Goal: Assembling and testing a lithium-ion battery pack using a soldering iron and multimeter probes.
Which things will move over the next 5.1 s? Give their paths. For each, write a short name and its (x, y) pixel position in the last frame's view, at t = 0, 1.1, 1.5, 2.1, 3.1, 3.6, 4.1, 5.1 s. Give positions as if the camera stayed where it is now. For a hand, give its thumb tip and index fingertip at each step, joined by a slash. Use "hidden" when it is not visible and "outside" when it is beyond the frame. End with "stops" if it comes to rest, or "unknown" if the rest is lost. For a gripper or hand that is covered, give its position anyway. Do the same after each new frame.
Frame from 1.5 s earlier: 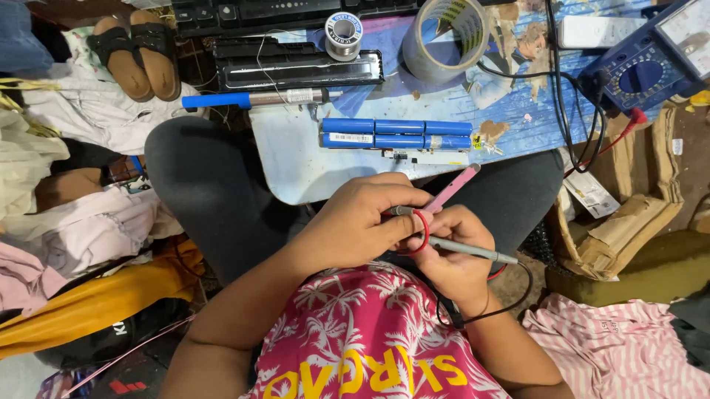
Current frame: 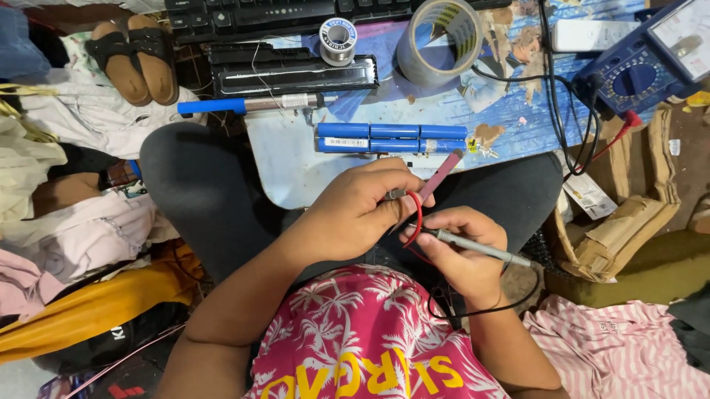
grey multimeter probe with red lead: (393, 194) (418, 215) (427, 223) (418, 227) (370, 234) stops
grey multimeter probe with black lead: (475, 246) (468, 242) (476, 244) (483, 246) (472, 228) (473, 224) (471, 232) (478, 246)
pink metal tweezers: (432, 186) (460, 209) (471, 222) (477, 254) (469, 214) (474, 216) (472, 240) (494, 242)
left hand: (421, 195)/(425, 199) (430, 216)/(443, 210) (426, 228)/(462, 211) (422, 225)/(455, 213) (393, 206)/(403, 210) (395, 202)/(400, 213) (400, 209)/(405, 219) (407, 212)/(410, 224)
right hand: (414, 237)/(424, 222) (414, 236)/(426, 234) (419, 225)/(431, 239) (421, 244)/(425, 231) (409, 208)/(426, 200) (415, 212)/(431, 193) (414, 215)/(431, 213) (420, 220)/(438, 215)

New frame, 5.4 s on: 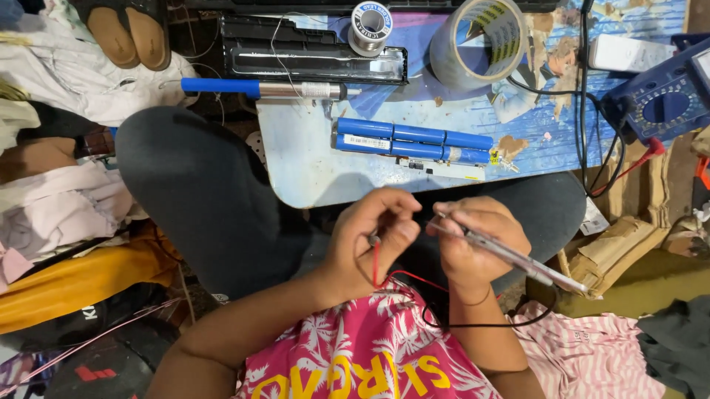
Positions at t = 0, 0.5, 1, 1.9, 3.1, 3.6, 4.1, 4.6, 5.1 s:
grey multimeter probe with red lead: (374, 237) (343, 222) (360, 196) (381, 215) (390, 228) (371, 214) (358, 202) (368, 190) (366, 197)
grey multimeter probe with black lead: (501, 254) (476, 228) (472, 216) (495, 225) (492, 249) (494, 241) (470, 236) (457, 224) (454, 221)
pink metal tweezers: (516, 259) (470, 229) (474, 223) (493, 226) (521, 228) (519, 229) (477, 229) (466, 211) (468, 211)
left hand: (413, 225)/(417, 210) (377, 234)/(378, 197) (386, 185)/(397, 173) (422, 199)/(425, 205) (433, 216)/(439, 213) (402, 200)/(413, 189) (389, 196)/(390, 168) (379, 190)/(396, 176) (383, 187)/(394, 178)
right hand: (437, 224)/(451, 219) (416, 192)/(431, 192) (419, 185)/(431, 187) (428, 215)/(450, 206) (446, 227)/(473, 233) (445, 213)/(477, 223) (423, 195)/(438, 208) (423, 188)/(426, 187) (425, 181)/(434, 183)

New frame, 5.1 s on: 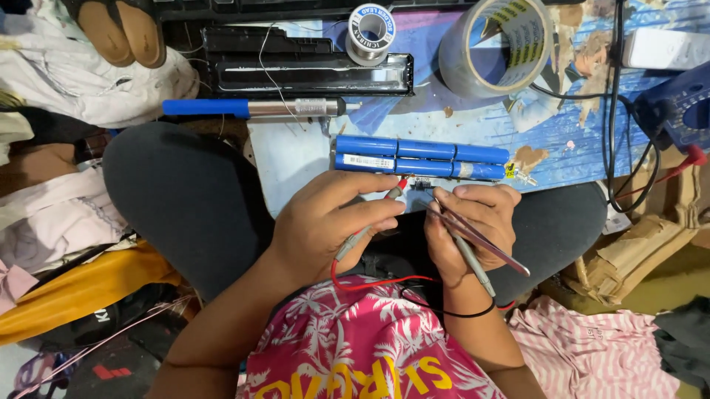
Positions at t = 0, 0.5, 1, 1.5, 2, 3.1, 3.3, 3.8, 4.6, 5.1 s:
grey multimeter probe with black lead: (465, 252) (456, 245) (445, 250) (438, 250) (441, 249) (438, 248) (438, 249) (441, 250) (448, 248) (445, 245)
pink metal tweezers: (480, 241) (471, 233) (455, 235) (449, 235) (450, 234) (451, 238) (451, 241) (450, 238) (459, 235) (460, 233)
left hand: (387, 213)/(399, 207) (394, 213)/(399, 211) (397, 212)/(397, 211) (399, 214)/(400, 209) (399, 210)/(402, 210) (400, 216)/(400, 212) (394, 212)/(397, 213) (400, 218)/(403, 213) (402, 213)/(400, 213) (398, 211)/(398, 211)
right hand: (433, 205)/(443, 209) (427, 200)/(429, 194) (419, 207)/(426, 203) (415, 204)/(426, 209) (416, 205)/(424, 206) (416, 207)/(424, 203) (412, 205)/(422, 203) (417, 207)/(424, 215) (418, 206)/(427, 207) (415, 202)/(427, 210)

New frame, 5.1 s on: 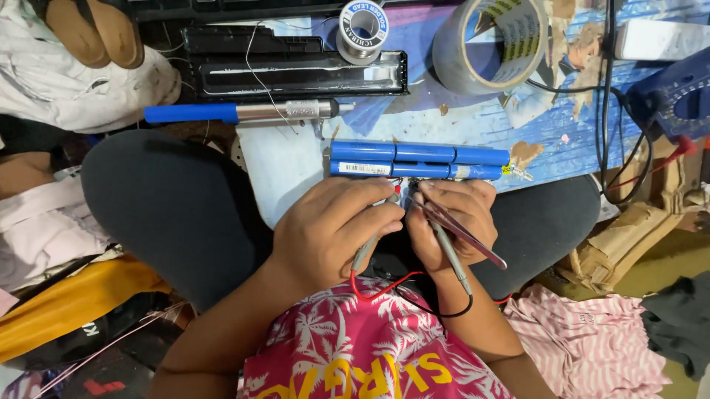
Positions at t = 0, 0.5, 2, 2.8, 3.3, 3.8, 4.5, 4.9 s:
grey multimeter probe with black lead: (446, 246) (445, 247) (431, 250) (435, 250) (439, 249) (436, 248) stops

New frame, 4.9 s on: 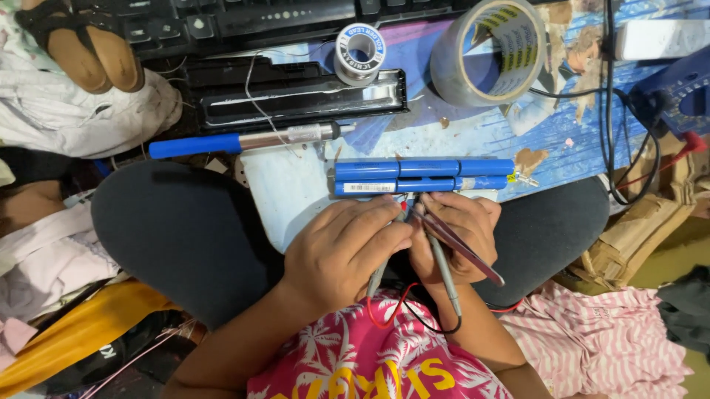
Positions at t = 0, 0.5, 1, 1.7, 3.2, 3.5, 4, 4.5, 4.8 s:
left hand: (402, 233)/(408, 230) (414, 241)/(411, 227) (414, 239)/(414, 225) (409, 228)/(415, 230) (415, 231)/(416, 227) (422, 236)/(418, 227) (422, 235)/(419, 226) (421, 237)/(422, 227) (409, 231)/(416, 228)

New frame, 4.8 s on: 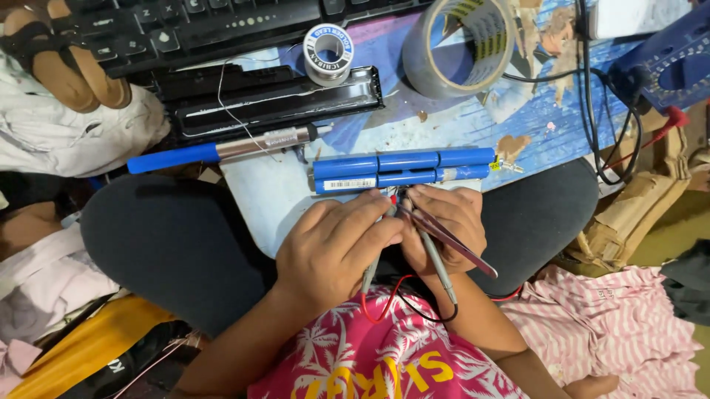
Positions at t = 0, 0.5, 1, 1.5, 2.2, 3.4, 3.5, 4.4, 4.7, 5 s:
grey multimeter probe with black lead: (433, 254) (431, 255) (428, 257) (429, 257) (431, 257) (434, 258) (434, 258) (446, 258) (457, 260) (461, 263)
pink metal tweezers: (449, 241) (446, 241) (436, 240) (433, 238) (437, 239) (439, 239) (439, 239) (458, 233) (470, 229) (471, 227)
left hand: (391, 226)/(399, 223) (390, 225)/(397, 223) (397, 233)/(402, 225) (405, 231)/(402, 223) (406, 230)/(401, 222) (406, 230)/(402, 222) (406, 229)/(403, 224) (403, 227)/(400, 227) (401, 229)/(400, 226) (401, 237)/(408, 226)

